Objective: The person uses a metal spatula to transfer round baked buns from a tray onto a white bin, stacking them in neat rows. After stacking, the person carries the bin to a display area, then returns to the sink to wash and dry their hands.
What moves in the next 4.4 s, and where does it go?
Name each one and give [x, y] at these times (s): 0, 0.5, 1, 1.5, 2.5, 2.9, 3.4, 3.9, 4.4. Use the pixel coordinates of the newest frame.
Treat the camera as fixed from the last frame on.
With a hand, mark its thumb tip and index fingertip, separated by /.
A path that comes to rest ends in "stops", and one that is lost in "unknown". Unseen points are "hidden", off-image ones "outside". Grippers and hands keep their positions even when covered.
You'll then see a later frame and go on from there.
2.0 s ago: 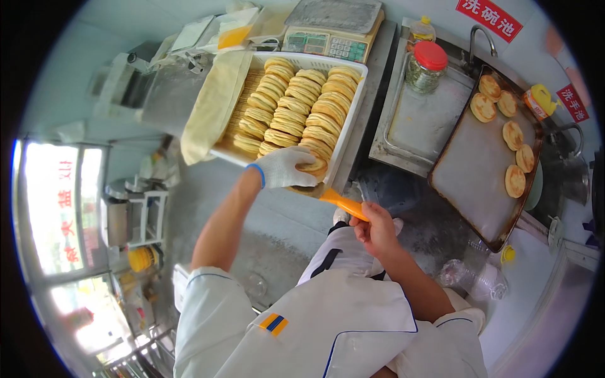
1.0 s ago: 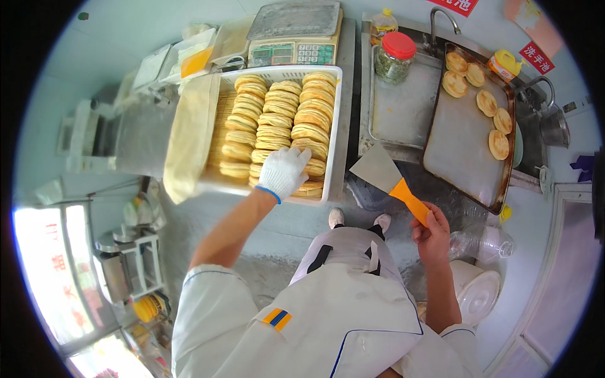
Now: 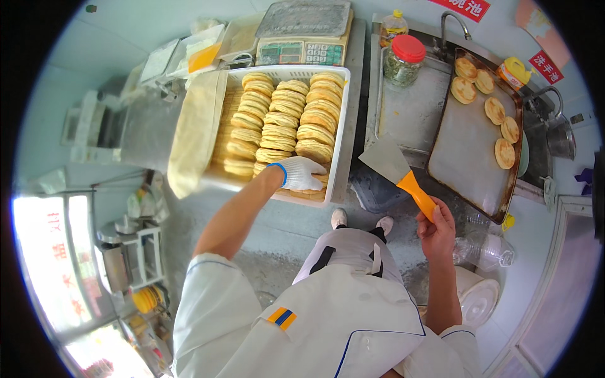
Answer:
metal spatula with orange handle: [405, 180] [408, 179] [466, 184] [498, 196] [330, 185] [325, 194] [319, 196] [324, 192] [323, 186]
round baked bun: [505, 153] [505, 153] [505, 153] [510, 156] [318, 162] [312, 170] [311, 170] [310, 174] [311, 167]
left hand: [319, 185]/[323, 172] [311, 182]/[314, 161] [368, 165]/[375, 141] [509, 164]/[509, 144] [318, 169]/[305, 163] [312, 172]/[300, 169] [304, 177]/[292, 176] [305, 165]/[291, 165] [307, 152]/[301, 155]
right hand: [438, 206]/[429, 197] [442, 206]/[433, 197] [486, 216]/[479, 208] [506, 219]/[502, 217] [369, 183]/[360, 192] [367, 191]/[357, 198] [362, 189]/[352, 197] [364, 184]/[356, 194] [364, 179]/[356, 190]

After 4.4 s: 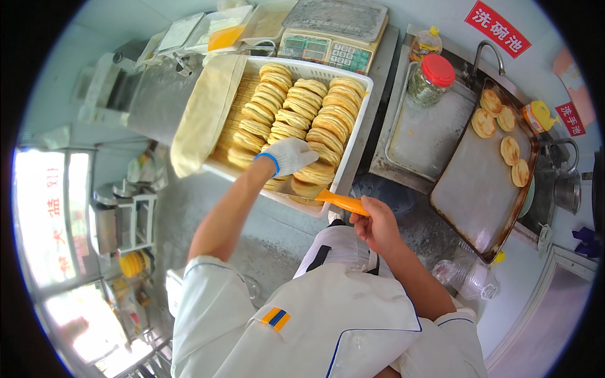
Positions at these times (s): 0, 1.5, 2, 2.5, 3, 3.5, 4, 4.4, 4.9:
metal spatula with orange handle: [323, 196] [408, 169] [417, 168] [419, 164] [423, 159] [418, 148] [418, 146] [408, 137] [415, 140]
round baked bun: hidden hidden hidden [332, 132] [325, 131] [217, 125] [209, 140] [221, 169] [227, 164]
left hand: [314, 158]/[307, 158] [314, 137]/[319, 133] [316, 139]/[320, 135] [319, 140]/[321, 136] [311, 137]/[314, 132] [214, 132]/[210, 123] [201, 150]/[201, 140] [211, 170]/[214, 164] [216, 165]/[217, 161]
right hand: [366, 197]/[355, 206] [446, 197]/[433, 188] [451, 196]/[441, 187] [454, 191]/[442, 181] [458, 190]/[445, 180] [457, 176]/[443, 166] [456, 175]/[442, 164] [449, 166]/[435, 156] [454, 171]/[440, 161]

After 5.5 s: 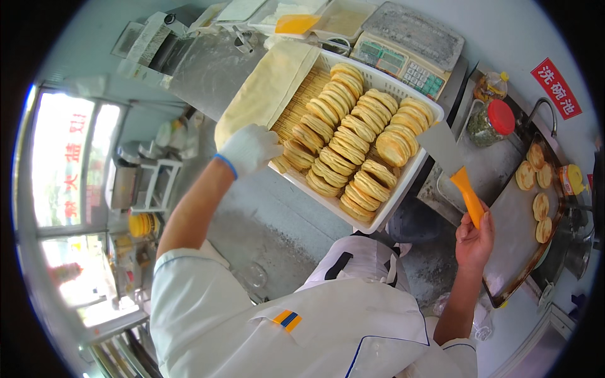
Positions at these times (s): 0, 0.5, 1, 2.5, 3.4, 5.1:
metal spatula with orange handle: [458, 175] [464, 180] [467, 186] [485, 210] [525, 253] [394, 195]
round baked bun: [544, 231] [544, 231] [544, 231] [544, 231] [544, 231] [393, 168]
round baked bun: [281, 162] [292, 161] [299, 161] [302, 160] hidden hidden
left hand: [268, 155]/[273, 153] [278, 152]/[282, 150] [288, 170]/[294, 157] [381, 196]/[397, 170] [399, 187]/[407, 164] [399, 166]/[386, 160]
right hand: [489, 213]/[478, 199] [491, 219]/[481, 205] [494, 225]/[483, 211] [503, 249]/[494, 236] [525, 278]/[521, 272] [430, 215]/[416, 217]

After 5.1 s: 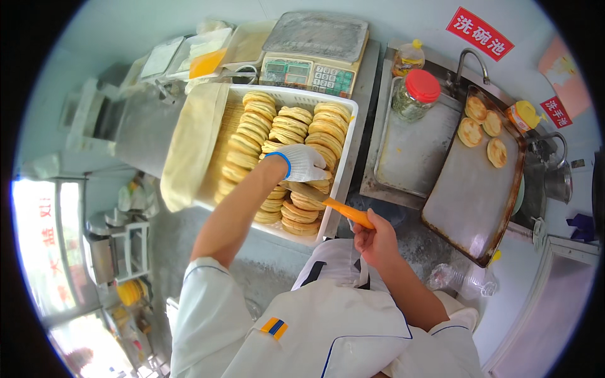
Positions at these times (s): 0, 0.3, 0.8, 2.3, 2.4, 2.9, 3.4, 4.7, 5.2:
metal spatula with orange handle: [330, 202] [342, 212] [375, 192] [403, 174] [405, 174] [405, 173] [406, 175] [411, 176] [407, 172]
left hand: [325, 173]/[313, 172] [315, 155]/[314, 143] [325, 165]/[320, 149] [312, 160]/[322, 153] [313, 160]/[323, 154] [312, 160]/[321, 155] [314, 160]/[320, 148] [316, 147]/[321, 140] [315, 147]/[321, 137]
right hand: [372, 209]/[359, 216] [388, 222]/[373, 225] [412, 219]/[402, 211] [438, 205]/[426, 194] [440, 205]/[428, 195] [441, 204]/[429, 193] [441, 206]/[429, 195] [446, 206]/[434, 196] [443, 201]/[430, 192]

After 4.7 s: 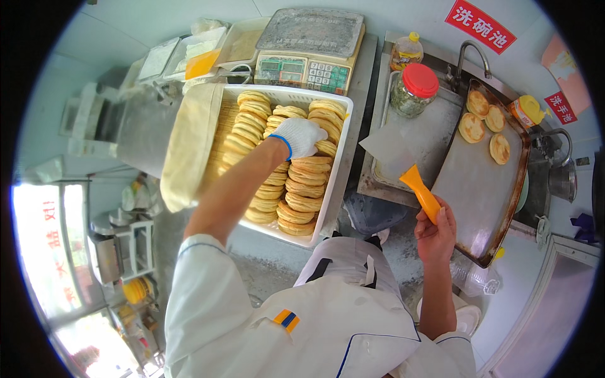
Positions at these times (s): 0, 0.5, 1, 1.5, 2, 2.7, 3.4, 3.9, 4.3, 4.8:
metal spatula with orange handle: [408, 175] [403, 171] [405, 173] [407, 172] [402, 171] [381, 159] [388, 157] [415, 167] [428, 180] [430, 180]
round baked bun: [324, 146] [321, 145] [320, 137] [302, 126] [231, 107] [209, 160] [214, 168] [212, 177] stops
left hand: [312, 146]/[317, 138] [309, 146]/[316, 136] [311, 142]/[320, 129] [295, 134]/[292, 114] [223, 117]/[216, 100] [208, 163]/[203, 158] [215, 175]/[208, 165] [309, 151]/[311, 135] [310, 158]/[320, 150] [306, 156]/[320, 144]
right hand: [444, 207]/[432, 195] [441, 202]/[428, 192] [441, 205]/[429, 193] [444, 204]/[431, 193] [439, 202]/[426, 191] [421, 188]/[407, 178] [428, 189]/[415, 178] [447, 203]/[436, 191] [455, 217]/[445, 205] [457, 217]/[447, 205]

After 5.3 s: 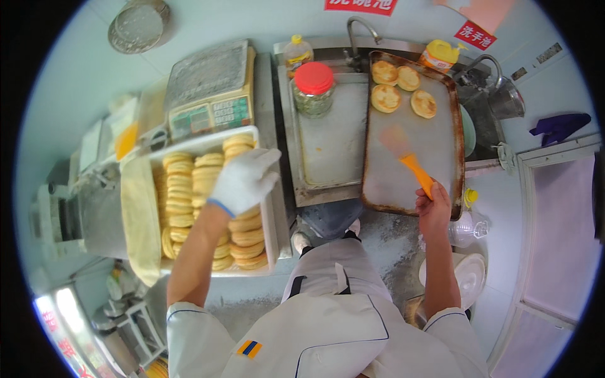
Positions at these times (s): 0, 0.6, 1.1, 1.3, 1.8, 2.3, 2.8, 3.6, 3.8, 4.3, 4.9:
metal spatula with orange handle: [407, 159] [401, 126] [387, 138] [349, 155] [302, 177] [289, 186] [259, 203] [333, 176] [333, 168] [320, 169] [381, 149]
round baked bun: [385, 98] [387, 96] [377, 113] [326, 136] [278, 160] [266, 173] [238, 176] [241, 179] stops
round baked bun: hidden hidden hidden hidden [240, 169] [209, 155] [221, 159] [189, 168] [138, 188] [162, 212] [163, 209]
left hand: [274, 174]/[277, 154] [388, 113]/[385, 100] [376, 135]/[378, 118] [255, 148]/[253, 132] [238, 176]/[236, 163] [213, 161]/[206, 147] [219, 165]/[225, 153] [184, 170]/[180, 159] [138, 192]/[134, 188] [165, 209]/[159, 210] [236, 160]/[236, 148]
right hand: [437, 184]/[428, 179] [425, 139]/[419, 138] [418, 155]/[409, 149] [385, 171]/[375, 164] [339, 195]/[330, 186] [327, 198]/[318, 192] [298, 205]/[287, 208] [369, 197]/[360, 187] [368, 191]/[359, 180] [359, 189]/[348, 179] [413, 170]/[403, 162]

